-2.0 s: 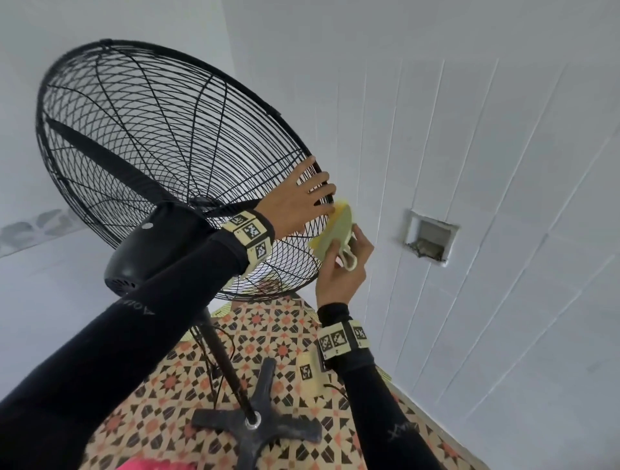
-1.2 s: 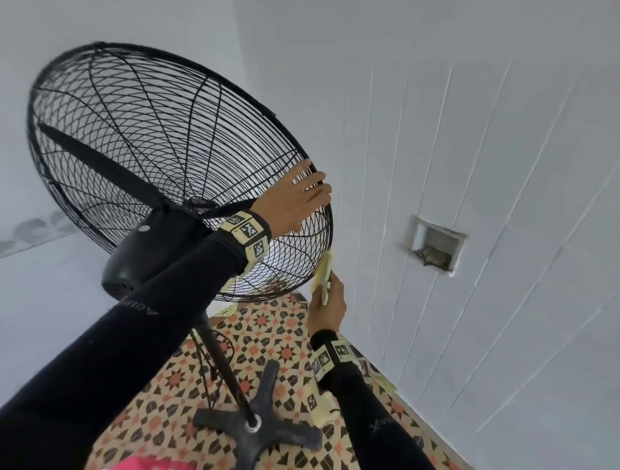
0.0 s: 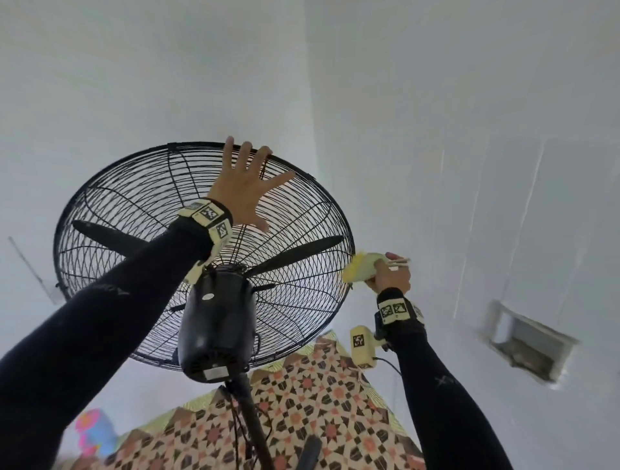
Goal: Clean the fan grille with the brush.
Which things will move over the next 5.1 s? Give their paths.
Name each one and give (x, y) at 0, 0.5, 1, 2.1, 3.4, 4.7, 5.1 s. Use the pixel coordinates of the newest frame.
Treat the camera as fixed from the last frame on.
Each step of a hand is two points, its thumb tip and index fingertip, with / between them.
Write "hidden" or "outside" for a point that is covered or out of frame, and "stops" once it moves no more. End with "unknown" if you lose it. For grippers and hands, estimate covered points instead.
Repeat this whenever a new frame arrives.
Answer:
pale green brush with yellow bristles: (366, 266) (369, 262) (359, 275) (280, 296) stops
left hand: (273, 233)/(292, 167) (276, 231)/(296, 168) (275, 231)/(294, 167) (276, 254)/(301, 181) (273, 253)/(300, 181) (247, 241)/(256, 165) (249, 240)/(257, 165)
right hand: (379, 264)/(386, 256) (382, 265)/(385, 266) (379, 275)/(375, 274) (280, 304)/(272, 304) (284, 303)/(273, 303) (268, 304)/(261, 309) (272, 298)/(264, 304)

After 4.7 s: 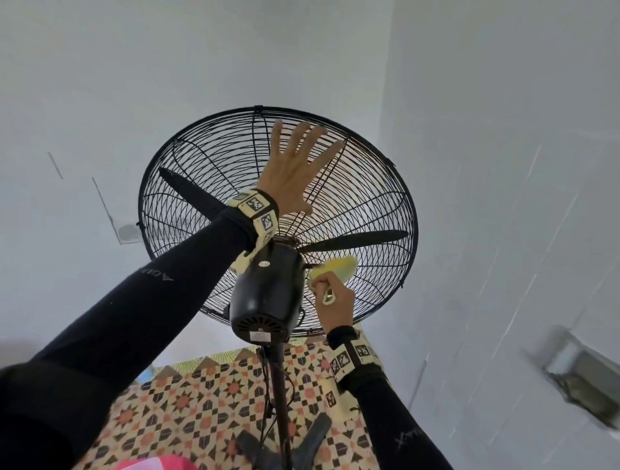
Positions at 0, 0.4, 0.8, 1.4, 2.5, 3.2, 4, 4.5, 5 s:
pale green brush with yellow bristles: (332, 270) (332, 273) (334, 256) (347, 254) (366, 250) (394, 234) (429, 268) stops
left hand: (311, 215)/(336, 138) (312, 214)/(337, 139) (325, 212)/(335, 139) (341, 208)/(335, 136) (349, 208)/(334, 140) (355, 203)/(331, 140) stops
right hand: (321, 281)/(312, 284) (324, 276)/(315, 280) (326, 267)/(318, 274) (336, 269)/(330, 276) (355, 268)/(349, 275) (386, 249)/(376, 256) (431, 267)/(455, 258) (429, 259)/(432, 259) (435, 256)/(440, 258)

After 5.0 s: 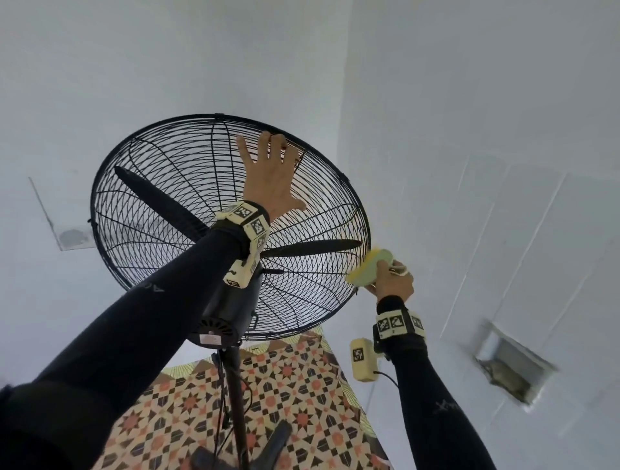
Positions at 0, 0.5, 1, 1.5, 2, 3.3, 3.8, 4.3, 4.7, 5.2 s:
pale green brush with yellow bristles: (371, 268) (382, 264) (379, 267) (375, 268) (379, 253) (365, 223) (331, 231) (323, 239) (319, 240) (294, 251)
left hand: (308, 210)/(287, 155) (306, 208)/(285, 153) (307, 208)/(286, 154) (308, 207)/(291, 154) (307, 204)/(293, 152) (288, 210)/(301, 150) (286, 207)/(298, 147) (262, 203)/(262, 132) stops
right hand: (379, 257)/(384, 259) (398, 259)/(406, 262) (393, 260)/(398, 263) (387, 262)/(395, 264) (389, 250)/(396, 250) (382, 217)/(384, 211) (340, 235)/(361, 229) (326, 247)/(349, 242) (321, 246)/(345, 243) (296, 255)/(313, 242)

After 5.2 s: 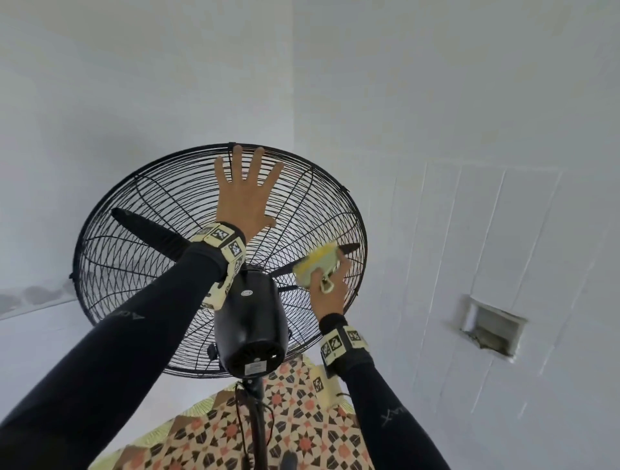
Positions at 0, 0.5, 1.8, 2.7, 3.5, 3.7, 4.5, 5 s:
pale green brush with yellow bristles: (318, 265) (303, 274) (316, 265) (282, 263) (271, 271) (271, 274) (281, 262) (302, 266)
right hand: (321, 268)/(334, 254) (289, 298)/(291, 297) (305, 279)/(307, 283) (275, 286)/(281, 287) (296, 306)/(281, 295) (290, 308)/(281, 295) (275, 291)/(277, 285) (288, 285)/(293, 284)

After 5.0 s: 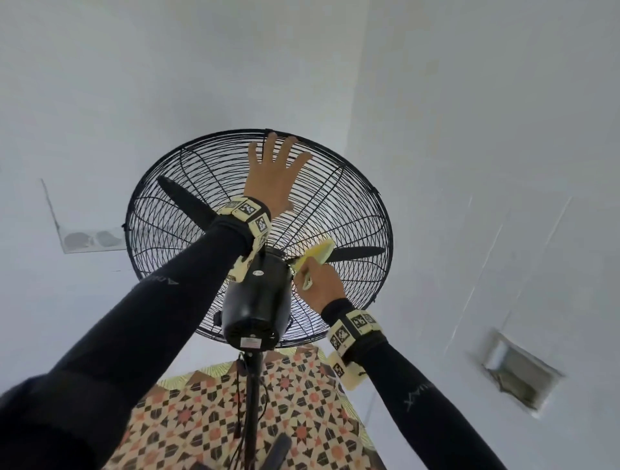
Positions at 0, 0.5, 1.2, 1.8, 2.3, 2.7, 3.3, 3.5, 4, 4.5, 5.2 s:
pale green brush with yellow bristles: (314, 257) (315, 228) (311, 226) (346, 224) (341, 216) (328, 207) (359, 226) (338, 207) (355, 212) (385, 220) (382, 209)
left hand: (292, 208)/(304, 151) (301, 206)/(302, 153) (302, 205)/(303, 153) (303, 202)/(305, 151) (302, 203)/(303, 153) (300, 204)/(302, 155) (297, 202)/(301, 155) (298, 203)/(301, 154) (317, 200)/(324, 130) (322, 206)/(338, 153) (321, 207)/(330, 151)
right hand: (297, 273)/(302, 273) (300, 252)/(307, 253) (297, 248)/(304, 249) (321, 239)/(328, 240) (319, 232)/(326, 233) (323, 220)/(324, 218) (350, 227)/(381, 204) (336, 217)/(364, 184) (355, 207)/(364, 196) (394, 200)/(392, 218) (382, 206)/(388, 217)

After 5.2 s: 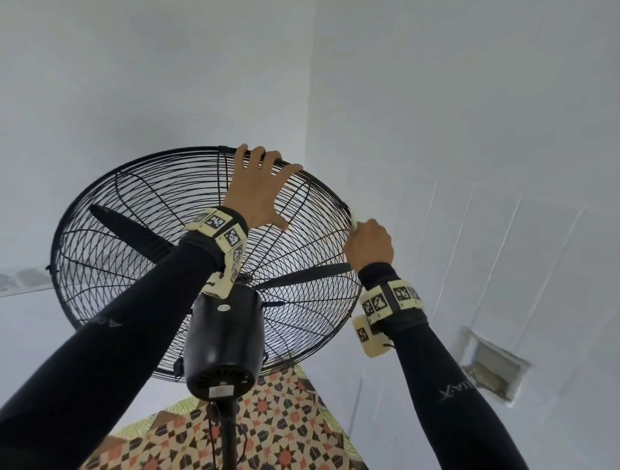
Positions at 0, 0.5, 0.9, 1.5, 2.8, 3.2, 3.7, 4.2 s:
pale green brush with yellow bristles: (353, 224) (355, 219) (359, 224) (330, 193) (315, 202) (287, 237) (300, 224) (291, 228)
left hand: (289, 227)/(293, 166) (288, 227)/(286, 164) (289, 227)/(282, 163) (289, 226)/(282, 164) (266, 217)/(276, 156) (265, 217)/(274, 157) (265, 217)/(275, 158) (251, 229)/(265, 156)
right hand: (353, 222)/(360, 231) (356, 217)/(355, 215) (362, 231)/(361, 224) (338, 200)/(332, 190) (327, 188)/(329, 178) (291, 236)/(301, 221) (304, 229)/(306, 228) (281, 241)/(288, 240)

